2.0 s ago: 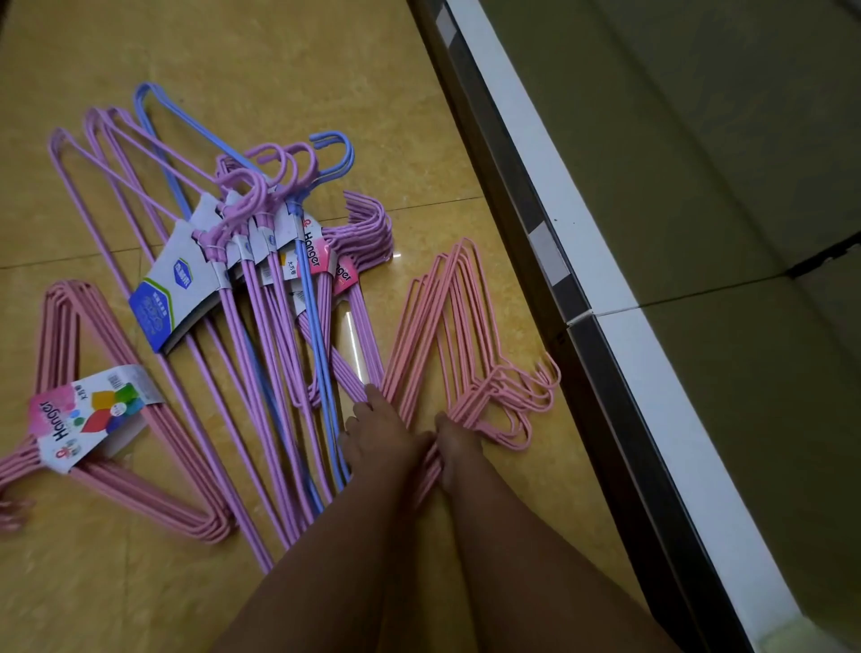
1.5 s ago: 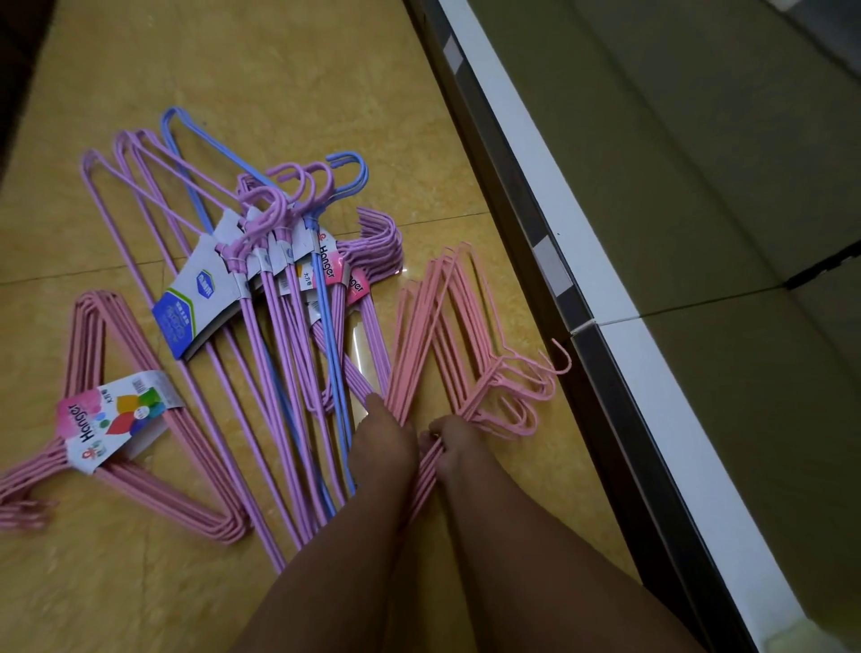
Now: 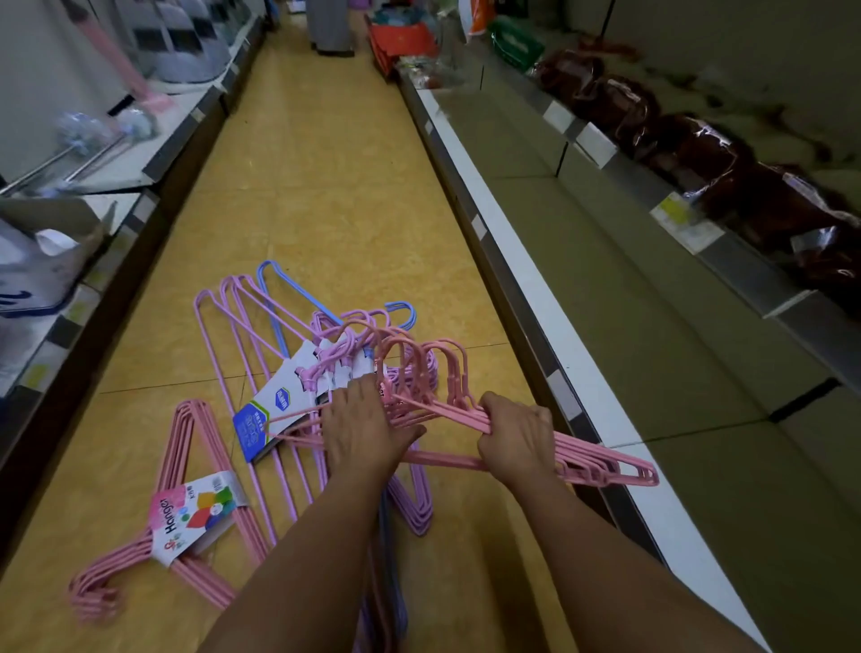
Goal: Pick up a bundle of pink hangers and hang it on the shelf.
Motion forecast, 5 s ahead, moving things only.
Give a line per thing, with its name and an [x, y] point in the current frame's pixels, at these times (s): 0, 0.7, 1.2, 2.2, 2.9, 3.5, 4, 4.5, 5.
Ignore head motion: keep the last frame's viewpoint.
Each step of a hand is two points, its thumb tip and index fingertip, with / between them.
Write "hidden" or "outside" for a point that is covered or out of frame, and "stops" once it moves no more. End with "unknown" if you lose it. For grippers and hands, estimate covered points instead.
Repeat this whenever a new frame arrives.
bunch of loose pink hangers: [444, 424] [423, 435] [158, 164] hidden hidden hidden hidden hidden hidden
left hand: [426, 420]/[376, 382] [409, 405]/[394, 404] [32, 23]/[66, 89] unknown
right hand: [485, 427]/[474, 411] [452, 409]/[434, 394] [555, 12]/[589, 50] unknown

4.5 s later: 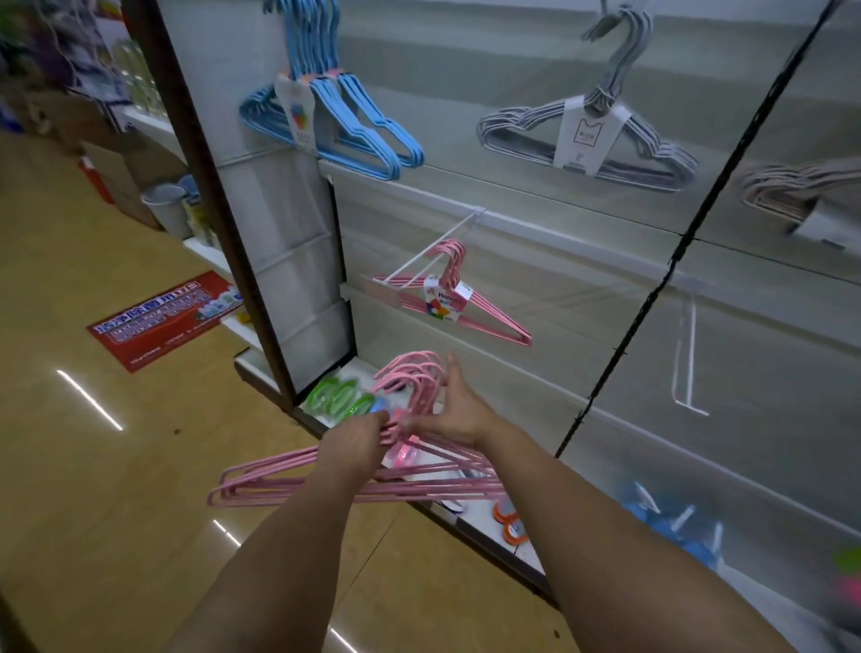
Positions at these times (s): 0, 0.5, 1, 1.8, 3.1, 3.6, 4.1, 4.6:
bunch of loose pink hangers: [390, 464] [418, 403] [382, 385] [384, 387] [385, 385] [388, 367] [391, 352] [391, 368]
left hand: [381, 431]/[387, 419] [412, 378]/[407, 378] [365, 358]/[384, 361] [368, 358]/[397, 343] [376, 358]/[396, 357] [383, 353]/[398, 357] [380, 341]/[382, 356] [373, 374]/[390, 366]
right hand: [395, 425]/[445, 355] [464, 390]/[453, 373] [412, 363]/[406, 377] [405, 369]/[404, 376] [429, 344]/[442, 378] [425, 309]/[430, 338] [414, 307]/[417, 327] [449, 329]/[449, 329]

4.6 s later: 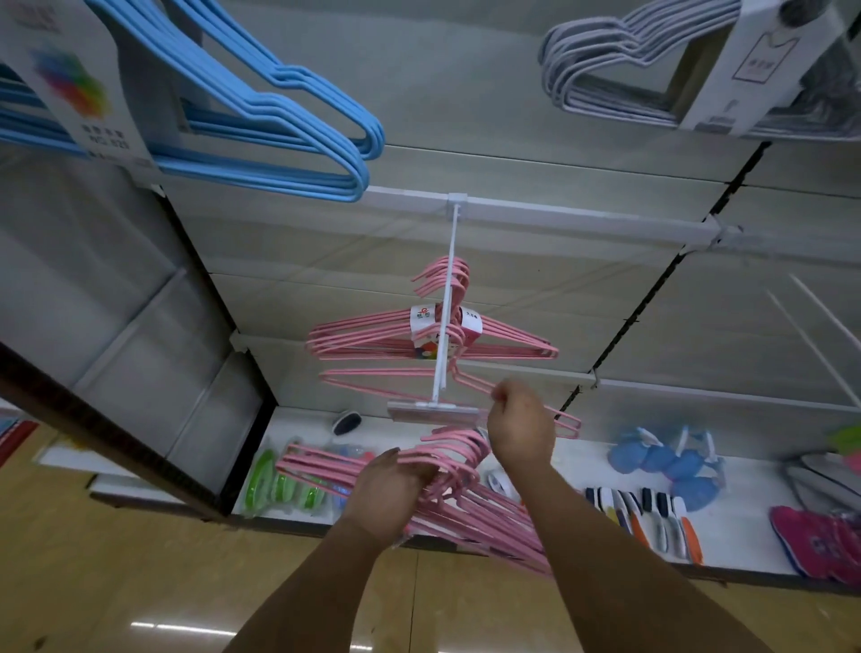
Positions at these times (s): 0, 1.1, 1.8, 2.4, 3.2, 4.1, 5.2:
bunch of loose pink hangers: [444, 491] [464, 498] [443, 464] [441, 470] [456, 466] [438, 448] [464, 460]
left hand: [416, 511]/[437, 485] [432, 468]/[465, 429] [408, 504]/[443, 474] [417, 458]/[447, 441] [425, 453]/[451, 419] [401, 452]/[428, 421] [454, 470]/[481, 430]
right hand: [503, 399]/[494, 393] [521, 454]/[512, 476] [451, 405]/[439, 406] [460, 457]/[452, 472] [517, 453]/[495, 452] [480, 408]/[480, 392] [501, 479]/[497, 495]

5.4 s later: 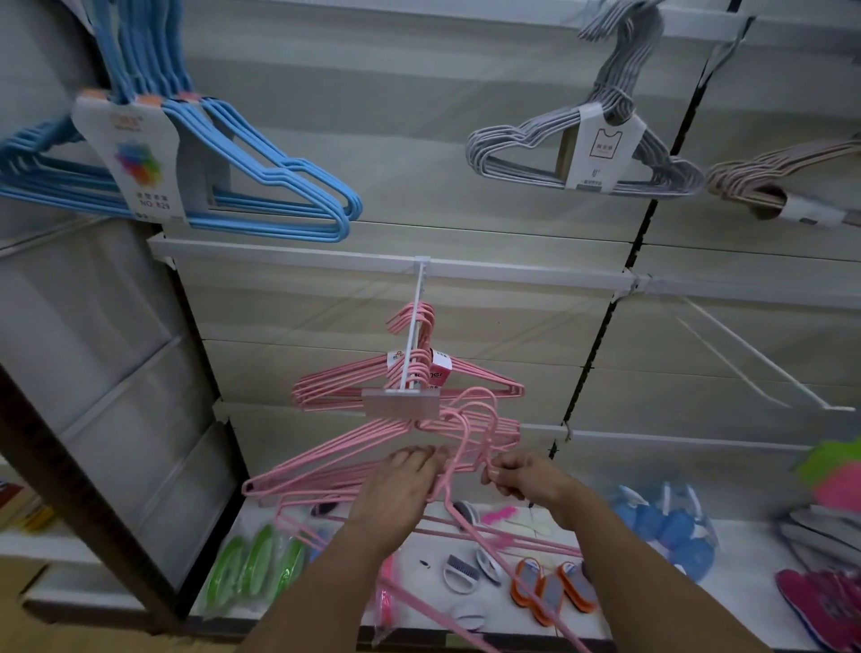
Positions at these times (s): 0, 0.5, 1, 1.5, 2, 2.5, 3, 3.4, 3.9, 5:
bunch of loose pink hangers: [433, 464] [419, 470] [419, 461] [408, 446] [416, 444] [415, 443] [402, 440] [397, 431] [401, 427] [406, 382]
left hand: [423, 475]/[449, 439] [397, 488]/[412, 472] [402, 487]/[418, 469] [388, 479]/[401, 465] [417, 469]/[427, 462] [452, 472]/[441, 467] [418, 434]/[420, 429] [405, 451]/[394, 415] [414, 426]/[411, 422] [431, 440]/[425, 455]
right hand: [489, 471]/[483, 484] [513, 480]/[497, 489] [445, 443]/[433, 453] [436, 430]/[429, 442] [460, 422]/[437, 427] [479, 406]/[467, 431] [431, 372]/[427, 394] [420, 407]/[420, 388] [406, 359]/[430, 340] [501, 401]/[509, 394]

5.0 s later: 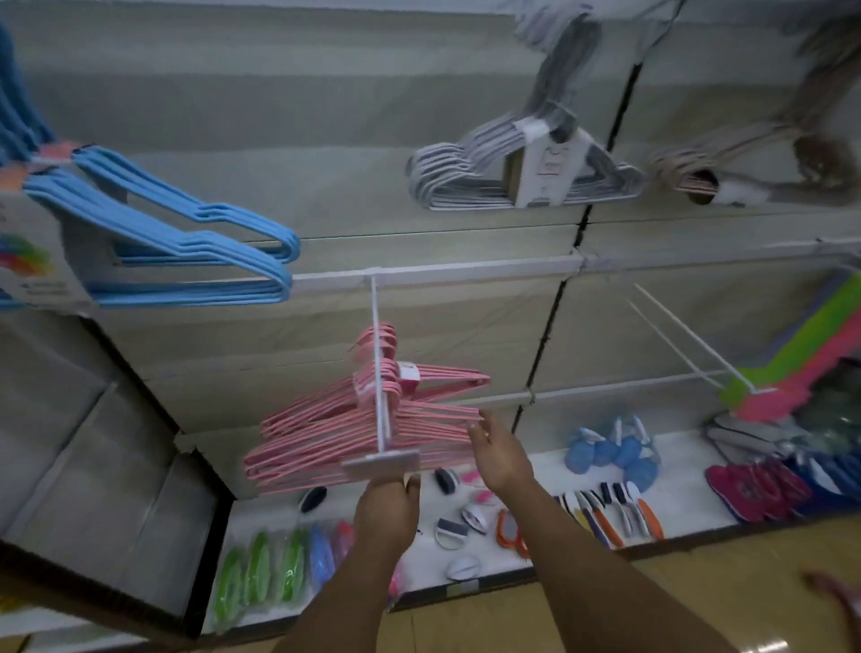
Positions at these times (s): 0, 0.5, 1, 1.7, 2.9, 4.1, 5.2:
left hand: [411, 470]/[406, 480] [740, 517]/[701, 493] outside outside outside outside/[859, 625] outside
right hand: [471, 421]/[477, 406] [854, 549]/[845, 544] outside outside outside outside outside

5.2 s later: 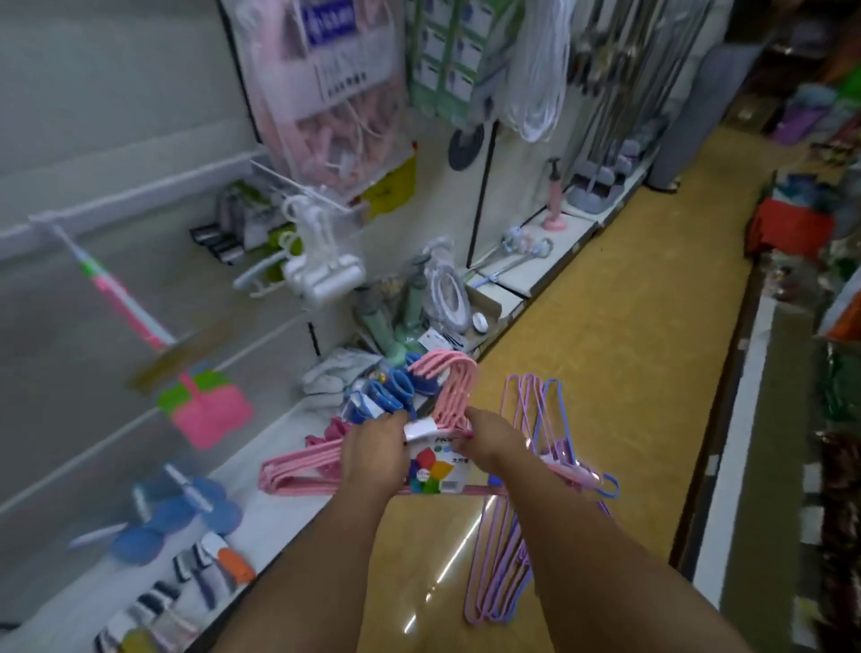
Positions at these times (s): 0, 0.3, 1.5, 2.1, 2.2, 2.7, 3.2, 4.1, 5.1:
pink hanger bundle with colorful label: [433, 460] [333, 469] hidden hidden hidden hidden hidden hidden hidden
left hand: [401, 435]/[408, 418] [262, 473]/[273, 443] unknown
right hand: [453, 439]/[453, 418] [340, 456]/[353, 428] unknown

